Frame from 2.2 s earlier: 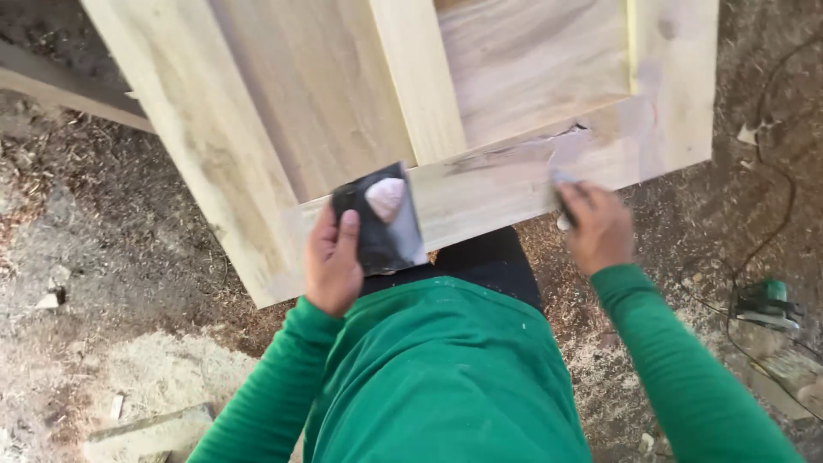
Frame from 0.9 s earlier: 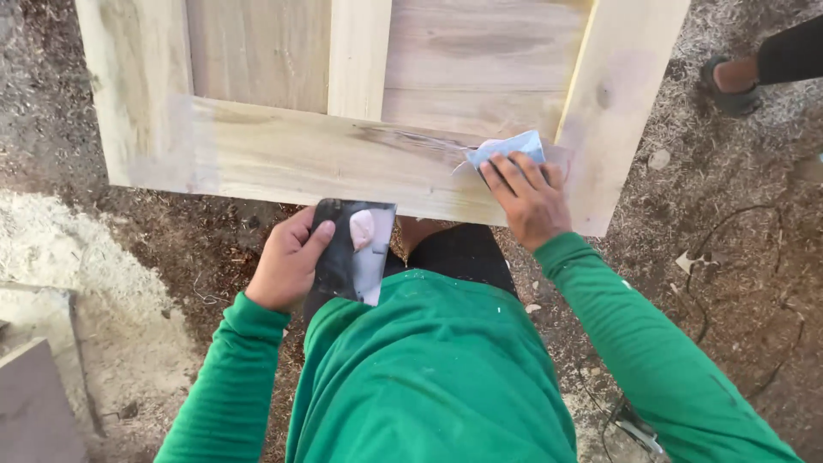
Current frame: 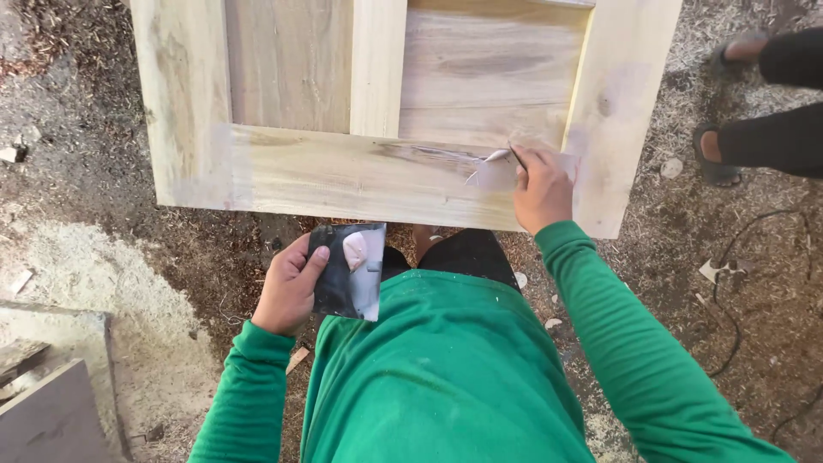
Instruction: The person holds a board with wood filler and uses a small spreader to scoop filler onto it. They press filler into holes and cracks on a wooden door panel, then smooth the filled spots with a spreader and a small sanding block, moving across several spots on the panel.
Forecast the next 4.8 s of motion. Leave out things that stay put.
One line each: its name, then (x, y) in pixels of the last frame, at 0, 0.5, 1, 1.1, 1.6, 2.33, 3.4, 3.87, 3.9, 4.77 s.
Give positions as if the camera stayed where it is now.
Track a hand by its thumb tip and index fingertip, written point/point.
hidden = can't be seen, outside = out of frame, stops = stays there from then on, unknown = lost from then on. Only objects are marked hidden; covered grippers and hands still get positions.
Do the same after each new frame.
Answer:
dark metal plate with pink filler: (347, 270) (355, 267) (352, 263) (354, 265) (347, 258) (430, 236) (368, 182) (358, 188) (349, 191) (284, 186)
small metal spreader with black grip: (509, 157) (510, 162) (505, 187) (491, 201) (506, 157) (505, 202) (467, 249) (451, 147) (457, 148) (451, 141)
left hand: (327, 249)/(342, 239) (335, 246)/(351, 235) (331, 244)/(346, 234) (333, 246)/(347, 234) (324, 242)/(336, 229) (395, 213)/(411, 185) (327, 172)/(339, 151) (301, 176)/(309, 136) (293, 177)/(301, 137) (246, 180)/(255, 162)
right hand: (523, 168)/(516, 147) (499, 191)/(487, 151) (507, 215)/(480, 187) (511, 218)/(483, 193) (509, 178)/(499, 182) (499, 246)/(494, 241) (473, 273)/(459, 261) (478, 168)/(457, 164) (483, 158)/(457, 154) (470, 164)/(433, 160)

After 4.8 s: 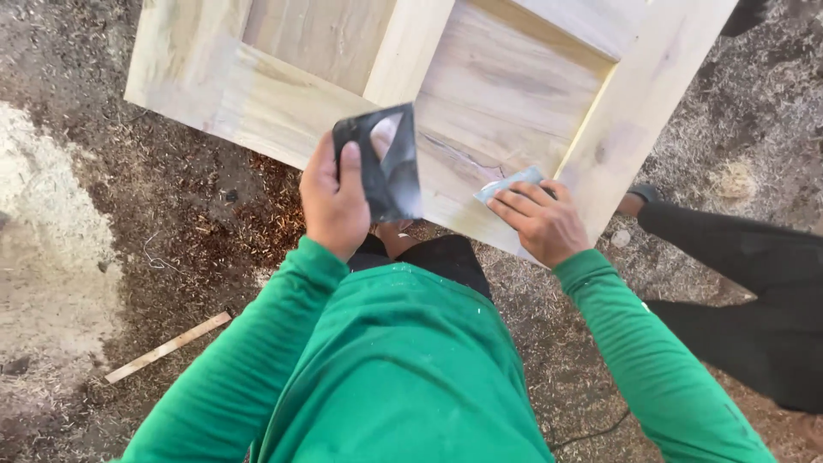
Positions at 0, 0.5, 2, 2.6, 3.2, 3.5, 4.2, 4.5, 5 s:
dark metal plate with pink filler: (379, 165) (347, 189) (375, 197) (463, 197) (429, 140) (424, 130) (428, 167) (415, 153) (307, 56)
small metal spreader with black grip: (513, 192) (532, 175) (474, 200) (548, 229) (597, 229) (555, 214) (517, 209) (507, 190) (485, 183)
left hand: (352, 145)/(364, 134) (318, 170)/(332, 158) (349, 175)/(363, 168) (441, 163)/(461, 151) (406, 105)/(426, 95) (404, 95)/(425, 91) (405, 127)/(431, 120) (401, 118)/(422, 116) (287, 14)/(307, 15)
right hand: (519, 218)/(491, 200) (531, 205)/(508, 190) (481, 220)/(471, 192) (541, 267)/(540, 246) (590, 236)/(604, 219) (548, 231)/(566, 207) (505, 245)/(509, 218) (497, 236)/(482, 192) (482, 208)/(469, 175)

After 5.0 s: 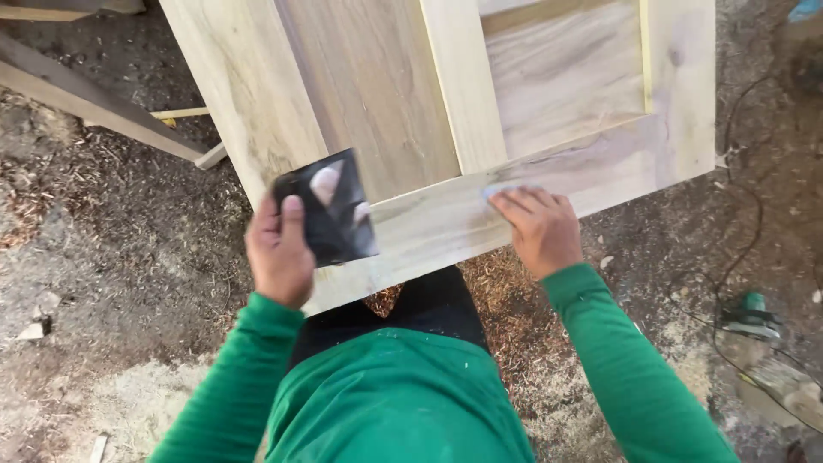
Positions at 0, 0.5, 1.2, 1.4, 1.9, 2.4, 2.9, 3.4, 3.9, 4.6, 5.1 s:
dark metal plate with pink filler: (324, 210) (269, 245) (265, 235) (272, 243) (277, 240) (278, 235) (282, 236) (298, 236) (335, 219) (260, 293) (268, 316)
small metal spreader with black grip: (505, 195) (546, 194) (524, 218) (539, 187) (544, 214) (553, 204) (524, 208) (552, 185) (450, 259) (540, 179) (583, 141)
left hand: (292, 195)/(300, 178) (234, 234)/(247, 222) (232, 224)/(245, 212) (236, 231)/(249, 216) (241, 230)/(253, 217) (243, 225)/(256, 210) (248, 225)/(262, 212) (261, 225)/(272, 212) (296, 210)/(308, 193) (212, 282)/(230, 259) (226, 300)/(246, 284)
right hand: (515, 216)/(490, 197) (547, 201)/(539, 178) (531, 234)/(516, 210) (555, 199)/(532, 181) (563, 226)/(534, 211) (571, 223)/(555, 188) (544, 214)/(524, 183) (571, 198)/(545, 175) (474, 289)/(453, 283) (573, 161)/(544, 150) (574, 165)/(556, 171)

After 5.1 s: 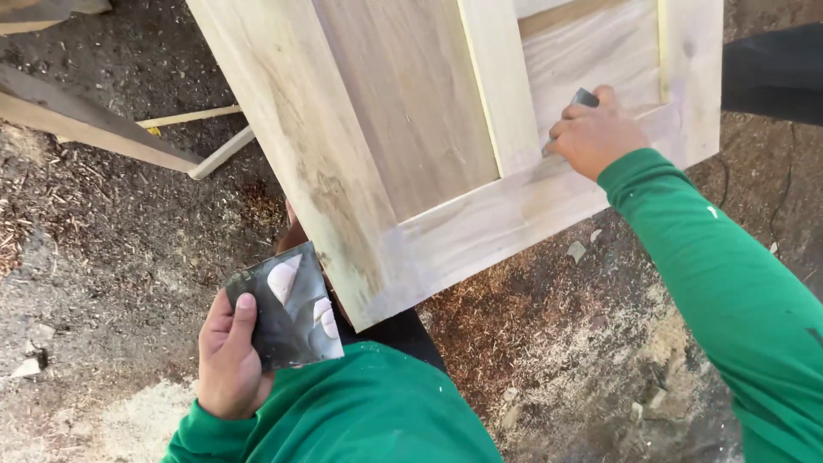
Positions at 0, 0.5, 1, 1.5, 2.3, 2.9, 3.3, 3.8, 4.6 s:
dark metal plate with pink filler: (285, 307) (276, 289) (240, 263) (11, 161) outside outside outside outside outside
small metal spreader with black grip: (574, 116) (703, 85) (440, 318) (308, 290) outside outside outside outside outside
left hand: (245, 295)/(263, 279) (238, 274)/(257, 258) (180, 240)/(217, 216) outside outside outside outside outside outside
right hand: (568, 139)/(551, 148) (661, 117)/(641, 122) (453, 312)/(449, 282) (334, 311)/(264, 296) outside outside outside outside outside

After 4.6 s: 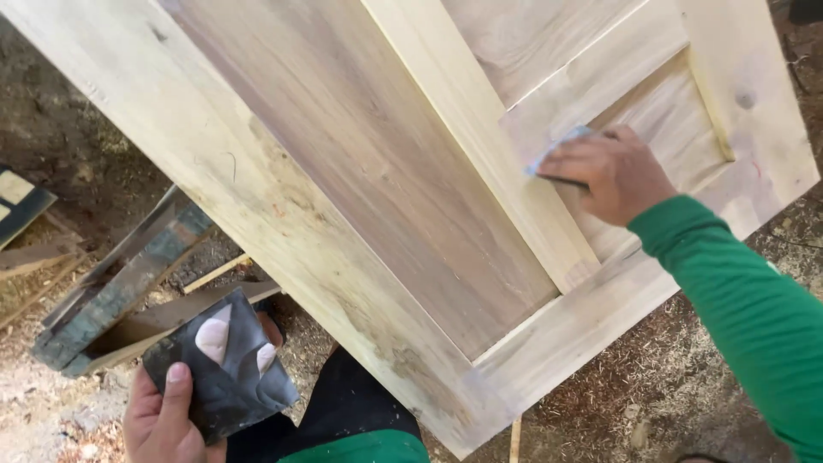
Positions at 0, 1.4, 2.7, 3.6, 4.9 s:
dark metal plate with pink filler: (221, 367) outside outside hidden hidden
small metal spreader with black grip: (561, 158) (450, 437) (324, 418) outside hidden
left hand: (174, 365)/(179, 339) outside outside unknown
right hand: (567, 177)/(540, 166) (445, 446)/(432, 438) (320, 428)/(341, 416) unknown

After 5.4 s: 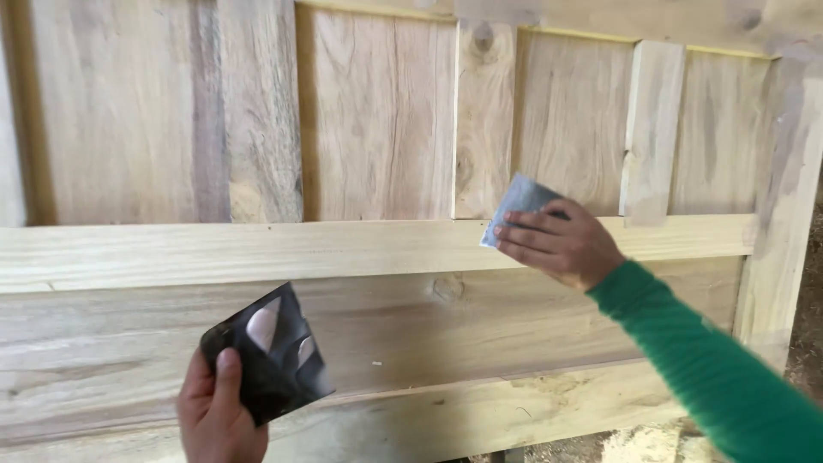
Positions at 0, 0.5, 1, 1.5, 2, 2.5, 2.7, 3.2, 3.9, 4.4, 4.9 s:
dark metal plate with pink filler: (267, 354) (294, 363) (304, 366) (307, 370) (311, 365) (306, 360) (305, 358) (303, 360) (299, 354) (435, 313) (427, 314)
small metal spreader with black grip: (525, 216) (508, 195) (503, 189) (502, 185) (500, 178) (517, 175) (525, 174) (499, 166) (528, 173) (509, 333) (535, 288)
left hand: (230, 350)/(239, 322) (260, 362)/(265, 342) (270, 363)/(273, 344) (273, 368)/(277, 348) (276, 363)/(279, 342) (271, 359)/(276, 337) (271, 361)/(275, 337) (268, 358)/(270, 336) (267, 357)/(267, 332) (403, 303)/(409, 274) (387, 316)/(390, 287)
right hand: (520, 246)/(498, 245) (509, 221)/(491, 223) (506, 219)/(487, 221) (505, 214)/(487, 218) (505, 211)/(482, 215) (529, 208)/(499, 210) (541, 204)/(508, 207) (510, 195)/(484, 197) (536, 205)/(513, 204) (503, 378)/(503, 377) (548, 302)/(541, 259)

